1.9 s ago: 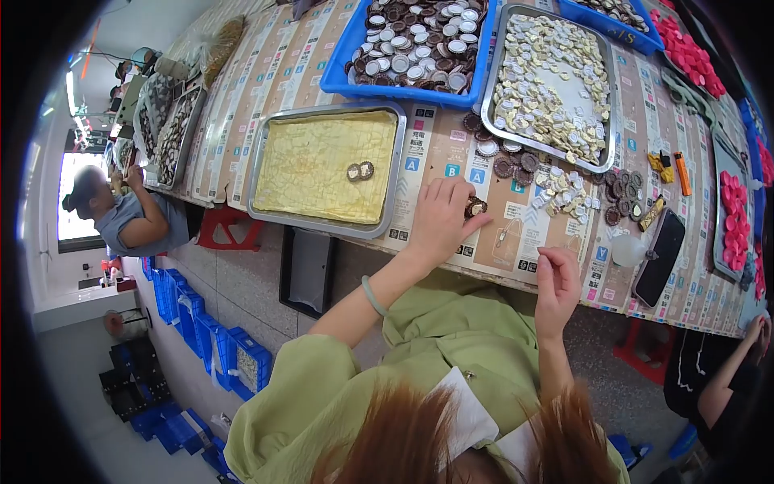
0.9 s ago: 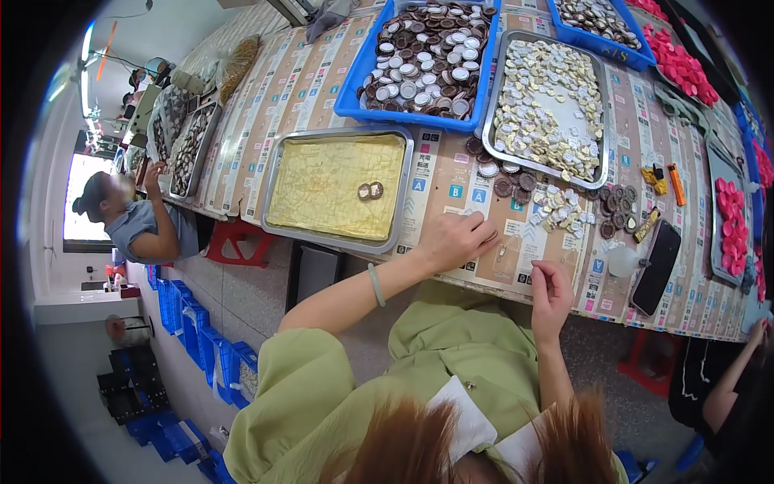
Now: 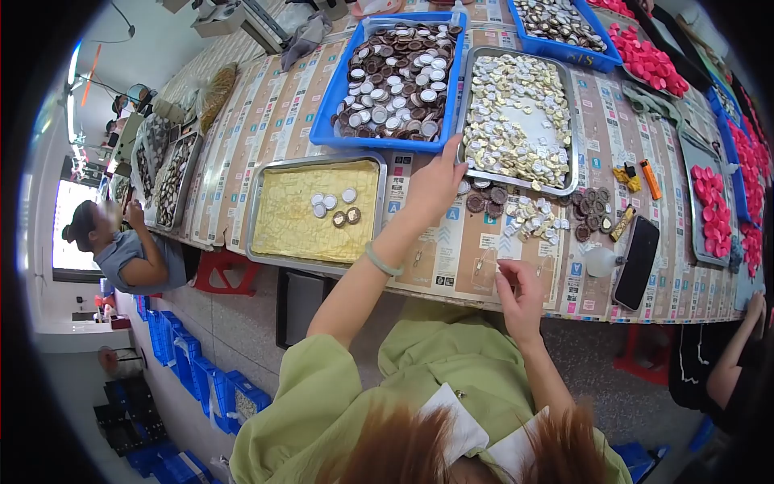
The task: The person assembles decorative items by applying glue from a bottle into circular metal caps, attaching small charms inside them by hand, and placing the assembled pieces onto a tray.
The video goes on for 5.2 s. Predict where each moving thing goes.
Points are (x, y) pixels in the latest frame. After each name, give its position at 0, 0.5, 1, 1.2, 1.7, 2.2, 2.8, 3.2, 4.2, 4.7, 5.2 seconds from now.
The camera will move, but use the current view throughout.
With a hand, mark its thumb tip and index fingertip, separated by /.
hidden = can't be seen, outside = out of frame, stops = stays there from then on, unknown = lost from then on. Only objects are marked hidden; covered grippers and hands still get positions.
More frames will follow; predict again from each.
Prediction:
translucent glue bottle: (601, 261) (601, 261) (601, 261) (600, 261) (577, 272) (566, 277) (544, 280) (558, 296) (547, 307) (558, 302) (586, 259)
pile of brown and white caps: (484, 197) (471, 203) (468, 215) (460, 218) stops
round brown metal cap: hidden hidden hidden hidden hidden hidden (479, 258) (482, 278) (492, 279) (491, 281) (476, 273)
left hand: (463, 167)/(455, 144) (460, 205)/(468, 191) (465, 206)/(465, 187) (455, 207)/(451, 188) (436, 199)/(426, 185) (436, 191)/(428, 174) (463, 249)/(482, 239) (462, 266)/(488, 259) (475, 274)/(497, 265) (474, 273)/(497, 268) (460, 267)/(480, 261)
right hand: (503, 277)/(504, 265) (473, 227)/(478, 202) (582, 282)/(620, 279) (592, 265)/(620, 257) (566, 273)/(579, 261) (555, 279)/(569, 264) (539, 293)/(552, 269) (551, 312)/(578, 287) (534, 322)/(567, 300) (553, 311)/(577, 296) (598, 270)/(619, 270)

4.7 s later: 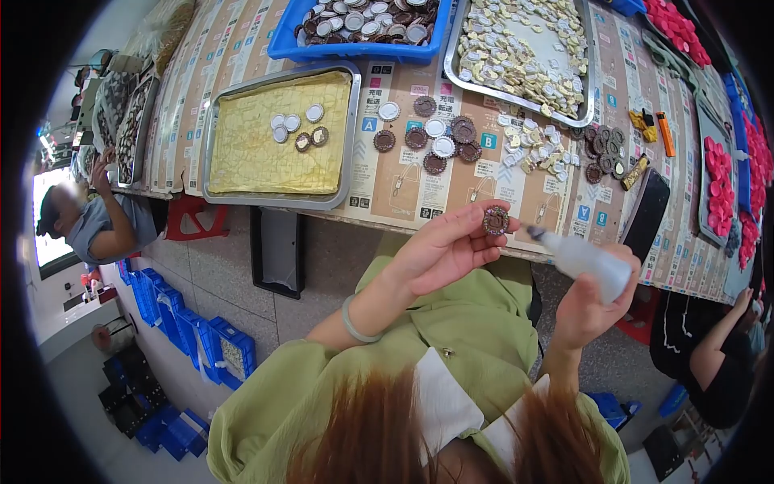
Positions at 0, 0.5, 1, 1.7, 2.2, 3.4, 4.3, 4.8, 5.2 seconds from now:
translucent glue bottle: (588, 263) (604, 207) (600, 205) (600, 205) (600, 205) (600, 205) (603, 210) (533, 227) (567, 230)
round brown metal cap: (495, 220) (473, 209) (476, 216) (479, 206) (484, 209) (465, 206) (294, 151) stops
round brown metal cap: (383, 142) (383, 142) (383, 142) (383, 142) (383, 142) (383, 142) (456, 188) (502, 221) (479, 205)
small gold charm: hidden hidden hidden (523, 170) (494, 208) (463, 205) (294, 151) stops
left hand: (474, 209)/(502, 204) (455, 200)/(479, 193) (453, 206)/(478, 200) (456, 197)/(481, 192) (465, 199)/(487, 196) (459, 209)/(469, 199) (388, 150)/(380, 135) (490, 227)/(508, 209) (462, 202)/(479, 184)
right hand: (578, 273)/(605, 255) (615, 222)/(639, 227) (526, 182)/(529, 172) (532, 180)/(534, 168) (506, 215)/(510, 202) (536, 226)/(535, 216) (597, 204)/(612, 190) (528, 233)/(530, 196) (551, 247)/(575, 215)

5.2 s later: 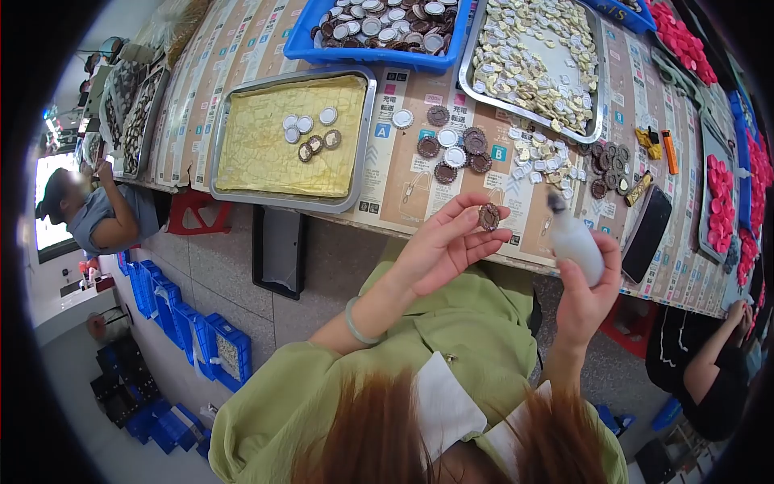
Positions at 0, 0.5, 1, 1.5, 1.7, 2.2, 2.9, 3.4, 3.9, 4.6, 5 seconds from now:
translucent glue bottle: (573, 244) (570, 263) (566, 265) (569, 263) (608, 241) (586, 198) (606, 208) (628, 184) (614, 202) stops
round brown metal cap: (489, 217) (499, 224) (498, 224) (497, 225) (488, 216) (476, 209) (466, 204) (461, 204) (472, 210) (470, 212) (484, 218)
right hand: (557, 260)/(581, 230) (547, 278)/(587, 258) (546, 276)/(582, 259) (556, 272)/(589, 258) (603, 245)/(622, 240) (600, 204)/(621, 198) (597, 210)/(610, 201) (620, 181)/(634, 182) (567, 191)/(582, 174) (535, 214)/(542, 200) (529, 218)/(536, 208)

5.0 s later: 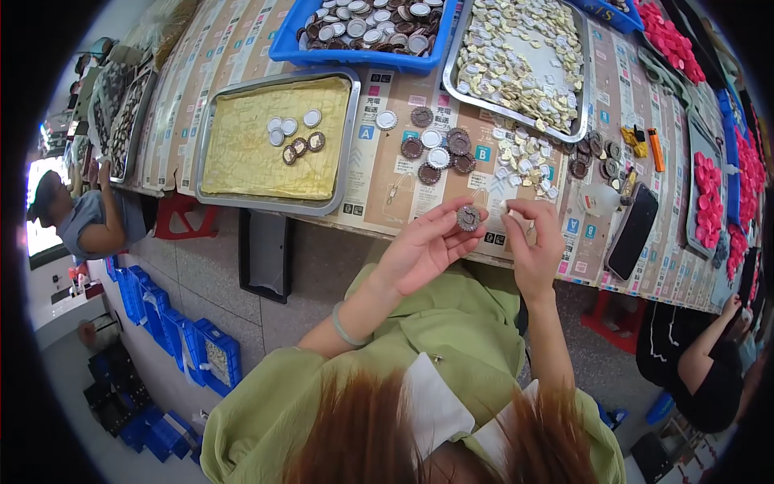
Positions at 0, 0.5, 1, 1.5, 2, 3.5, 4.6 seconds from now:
translucent glue bottle: (599, 200) (599, 200) (599, 200) (599, 200) (601, 198) (531, 224) (552, 259)
round brown metal cap: (468, 218) (476, 222) (472, 227) (381, 190) (305, 162) stops
round brown metal cap: (411, 148) (411, 148) (411, 148) (411, 148) hidden (492, 230) (483, 223)
small gold charm: (504, 208) (477, 222) (471, 226) (381, 189) (305, 162) stops
left hand: (451, 214)/(470, 201) (460, 222)/(478, 205) (466, 227)/(477, 213) (341, 173)/(343, 158) (406, 156)/(411, 127) (485, 230)/(504, 210) (465, 218)/(488, 201)
right hand: (513, 217)/(520, 208) (486, 237)/(486, 226) (510, 238)/(511, 228) (563, 240)/(569, 228) (587, 210)/(614, 201) (550, 236)/(539, 206) (532, 278)/(572, 254)

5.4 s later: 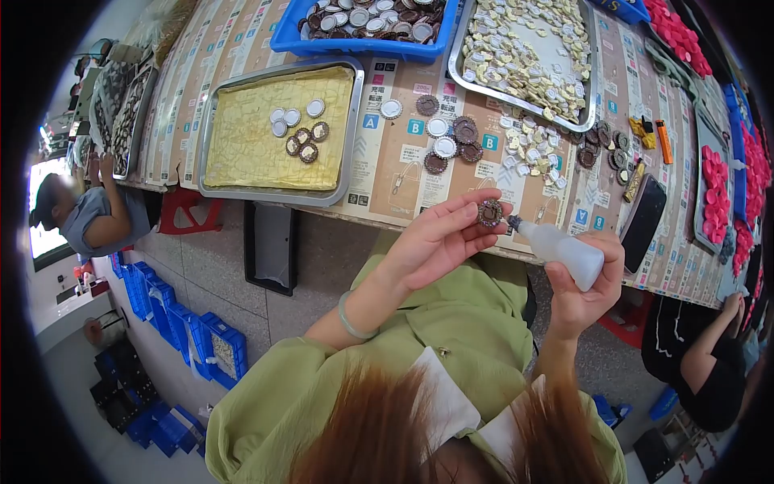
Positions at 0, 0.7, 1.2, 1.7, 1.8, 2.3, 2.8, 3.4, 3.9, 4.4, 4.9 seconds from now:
translucent glue bottle: (564, 250) (618, 213) (614, 216) (614, 216) (614, 216) (614, 216) (614, 216) (614, 216) (614, 216) (614, 216) (618, 228)
round brown metal cap: (490, 213) (478, 198) (483, 201) (476, 203) (479, 205) (492, 210) (494, 214) (489, 224) (445, 186) (321, 153) (321, 153)
round brown cap with white back: (391, 108) (391, 108) (391, 108) (391, 108) (391, 108) (391, 108) (391, 108) (391, 108) (391, 108) (393, 107) (435, 129)
small gold charm: hidden hidden hidden (534, 202) (535, 202) (495, 217) (494, 215) (488, 222) (396, 181) (321, 153) (321, 153)
left hand: (472, 206)/(496, 191) (464, 201)/(483, 176) (465, 196)/(483, 180) (459, 197)/(478, 183) (460, 199)/(481, 186) (474, 208)/(494, 192) (479, 213)/(500, 198) (485, 224)/(496, 208) (442, 194)/(448, 176) (389, 120)/(389, 99) (410, 130)/(411, 106)
right hand: (540, 265)/(581, 246) (612, 215)/(633, 214) (569, 200)/(574, 189) (546, 213)/(554, 195) (542, 211)/(549, 194) (501, 228)/(507, 221) (500, 230)/(504, 218) (530, 228)/(528, 217) (535, 231)/(530, 221) (608, 229)/(646, 234) (619, 223)/(631, 208)

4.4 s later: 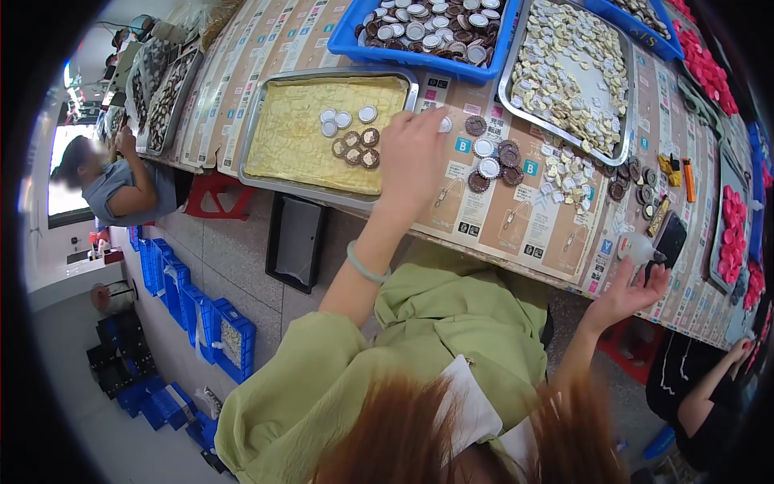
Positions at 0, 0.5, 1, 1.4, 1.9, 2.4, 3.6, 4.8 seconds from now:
translucent glue bottle: (636, 248) (640, 260) (598, 275) (584, 284) (586, 281) (622, 273) (632, 239) (632, 239)
round brown cap with white back: (444, 123) (483, 149) (517, 222) (519, 228) (520, 236) (519, 231) (531, 238) (531, 236)
small gold charm: hidden hidden hidden hidden hidden hidden (552, 230) (529, 239)
left hand: (442, 136)/(444, 117) (465, 149)/(466, 126) (497, 206)/(523, 202) unknown
right hand: (630, 260)/(664, 268) (641, 255)/(653, 242) (583, 290)/(619, 269) (560, 299)/(602, 279) (562, 292)/(602, 278) (614, 282)/(635, 274) (563, 235)/(562, 224) (536, 255)/(540, 239)

